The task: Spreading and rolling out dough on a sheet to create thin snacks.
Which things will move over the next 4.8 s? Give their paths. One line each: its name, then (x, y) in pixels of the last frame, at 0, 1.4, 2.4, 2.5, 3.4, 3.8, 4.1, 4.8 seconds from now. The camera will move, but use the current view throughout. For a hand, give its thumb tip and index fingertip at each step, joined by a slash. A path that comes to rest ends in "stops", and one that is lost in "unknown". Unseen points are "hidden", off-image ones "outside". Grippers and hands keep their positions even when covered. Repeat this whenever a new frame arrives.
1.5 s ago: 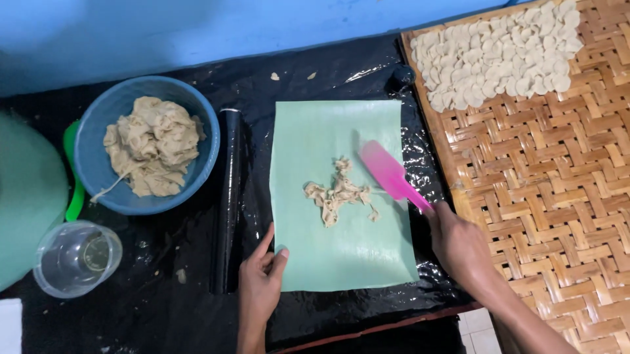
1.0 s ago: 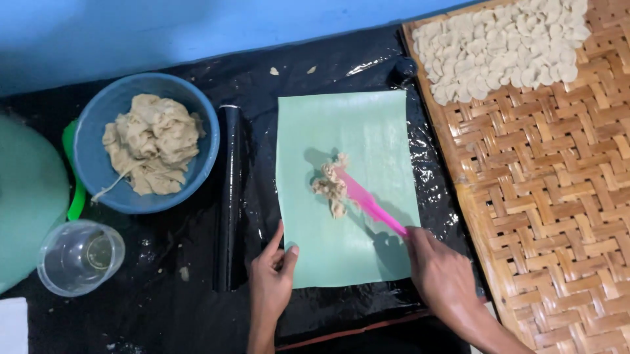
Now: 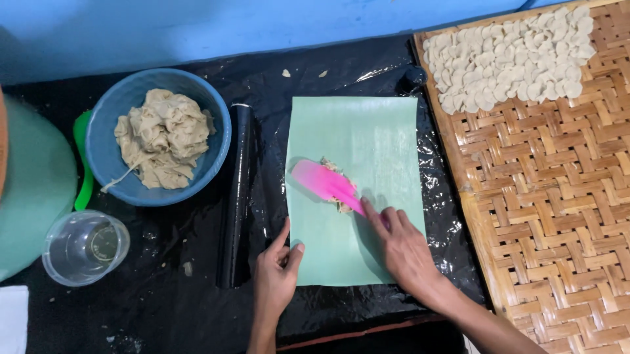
pink spatula: (338, 192) (354, 177) (379, 221) (369, 231) (449, 150) stops
black rolling pin: (236, 196) (236, 196) (236, 196) (236, 196) (289, 198) (325, 193) (324, 185) (324, 195)
light green sheet: (355, 191) (355, 191) (355, 191) (355, 191) (355, 191) (355, 191) (355, 191) (359, 220)
small piece of dough: (338, 187) (335, 188) (342, 191) (338, 196) (329, 203) (329, 203) (329, 203) (333, 224)
left hand: (301, 245)/(288, 219) (304, 248)/(290, 221) (304, 250)/(292, 225) (305, 253)/(293, 228) (270, 228)/(256, 197) (303, 211)/(305, 181) (319, 182)/(300, 147) (319, 211)/(309, 181)
right hand: (394, 232)/(371, 197) (399, 206)/(396, 194) (403, 267)/(407, 261) (395, 277)/(399, 270) (451, 184)/(469, 163) (356, 193)/(358, 161) (357, 170)/(359, 138) (347, 140)/(348, 119)

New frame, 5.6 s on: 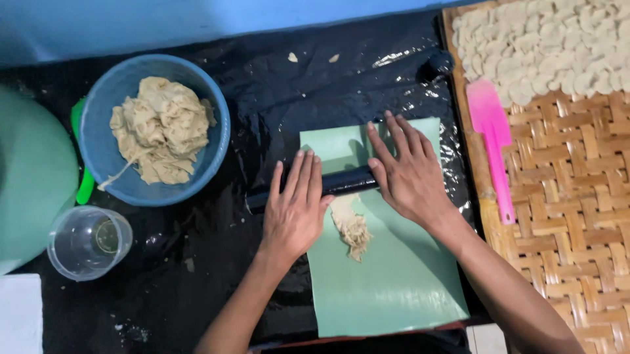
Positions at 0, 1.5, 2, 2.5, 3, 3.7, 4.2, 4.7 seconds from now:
black rolling pin: (337, 184) (343, 173) (347, 197) (348, 218) (343, 179) (346, 173) (337, 154) (340, 198)
light green sheet: (380, 225) (380, 225) (380, 225) (380, 225) (380, 225) (380, 225) (374, 235) (378, 204)
small piece of dough: (349, 222) (349, 222) (349, 222) (349, 222) (349, 222) (349, 222) (344, 216) (348, 180)
left hand: (331, 199)/(316, 158) (339, 165)/(319, 126) (341, 222)/(321, 180) (332, 234)/(314, 199) (333, 152)/(303, 113) (336, 156)/(319, 118) (331, 152)/(315, 133) (338, 217)/(326, 185)
right hand: (372, 161)/(370, 123) (371, 139)/(374, 100) (378, 198)/(390, 158) (389, 231)/(391, 197) (373, 150)/(378, 110) (375, 142)/(385, 102) (352, 110)/(367, 113) (366, 113)/(366, 97)

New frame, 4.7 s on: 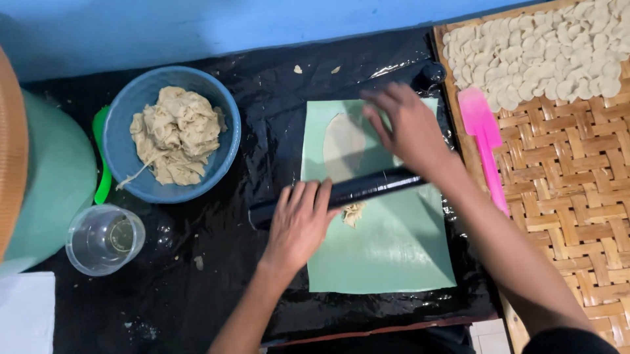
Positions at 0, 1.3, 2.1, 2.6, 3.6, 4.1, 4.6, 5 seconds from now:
black rolling pin: (342, 194) (357, 216) (349, 161) (359, 195) (360, 197) (364, 202) (363, 172) (361, 206)
light green sheet: (376, 195) (377, 180) stops
left hand: (339, 212)/(328, 181) (330, 248)/(334, 211) (343, 187)/(324, 147) (349, 216)/(331, 177) (326, 213)/(338, 183) (351, 220)/(340, 183) (358, 145)/(332, 104) (349, 227)/(337, 188)
right hand: (366, 111)/(366, 97) (382, 267)/(395, 216) (369, 151)/(378, 112) (383, 198)/(392, 160) (387, 207)/(398, 167) (392, 212)/(399, 173) (392, 144)/(399, 106) (391, 212)/(407, 172)

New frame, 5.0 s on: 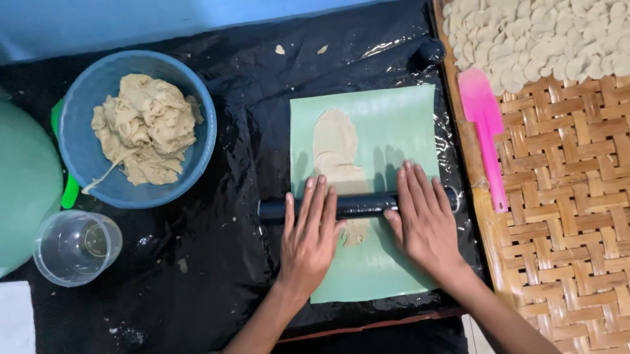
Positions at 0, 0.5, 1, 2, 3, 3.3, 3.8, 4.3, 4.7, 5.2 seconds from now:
black rolling pin: (357, 206) (356, 158) (362, 196) (353, 145) (346, 202) (346, 180) (339, 156) (343, 185) (347, 152) (341, 120)
light green sheet: (369, 194) (369, 194) (369, 194) (375, 202) (372, 230) stops
left hand: (346, 227)/(332, 188) (352, 131)/(318, 90) (346, 215)/(326, 173) (321, 84)/(288, 47) (332, 227)/(322, 198) (332, 181)/(307, 144) (321, 102)/(282, 58) (322, 207)/(313, 183) (320, 139)/(302, 104) (311, 61)/(272, 23)
right hand: (389, 210)/(406, 168) (383, 109)/(398, 67) (382, 196)/(403, 152) (354, 85)/(359, 67) (374, 210)/(376, 179) (365, 170)/(364, 133) (354, 90)/(355, 61) (365, 167)/(378, 127) (358, 134)/(362, 98) (353, 54)/(365, 27)

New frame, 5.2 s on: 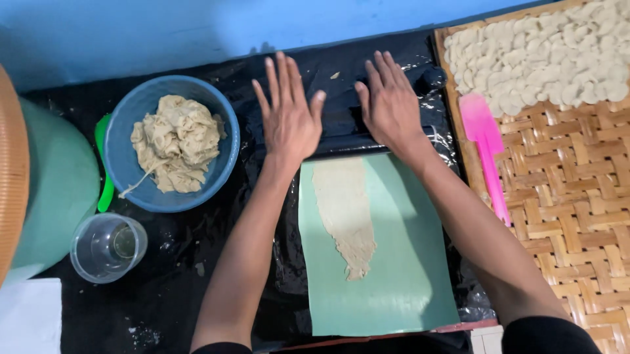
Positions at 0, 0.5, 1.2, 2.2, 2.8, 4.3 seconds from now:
black rolling pin: (348, 145) (346, 170) (336, 137) (341, 145) (345, 175) (349, 195)
left hand: (321, 91)/(287, 58) (327, 189)/(323, 163) (316, 162)/(306, 125) (317, 128)/(294, 98) (331, 186)/(307, 149) (333, 205)/(309, 170)
right hand: (358, 85)/(369, 62) (371, 131)/(378, 112) (348, 128)/(358, 95) (356, 123)/(365, 91) (370, 179)/(376, 144) (377, 195)/(392, 156)

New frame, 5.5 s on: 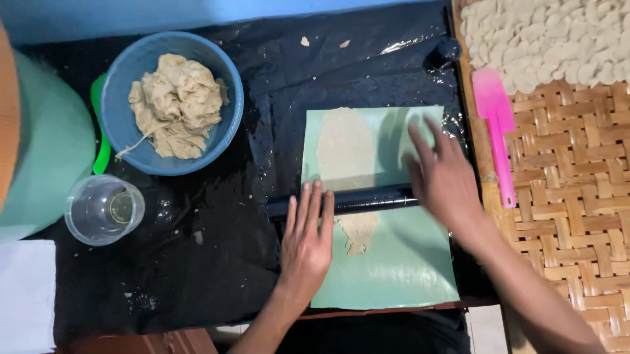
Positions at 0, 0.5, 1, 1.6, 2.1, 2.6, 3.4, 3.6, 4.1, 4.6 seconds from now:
black rolling pin: (359, 201) (353, 138) (351, 153) (356, 175) (359, 183) (366, 219) (364, 184) (363, 181) (365, 233) (326, 221)
light green sheet: (378, 206) (372, 160) stops
small piece of dough: (349, 179) (347, 133) (344, 138) stops
left hand: (327, 225)/(327, 192) (320, 161)/(315, 131) (332, 143)/(314, 108) (342, 164)/(319, 126) (343, 183)/(321, 146) (342, 254)/(331, 226) (355, 167)/(336, 126) (348, 159)/(329, 120) (336, 250)/(337, 216) (306, 255)/(291, 228)
right hand: (410, 161)/(413, 127) (386, 72)/(386, 50) (389, 133)/(408, 93) (386, 157)/(401, 127) (391, 179)/(416, 140) (399, 257)/(420, 219) (392, 146)/(416, 113) (392, 141)/(414, 107) (395, 249)/(418, 214) (400, 271)/(402, 250)

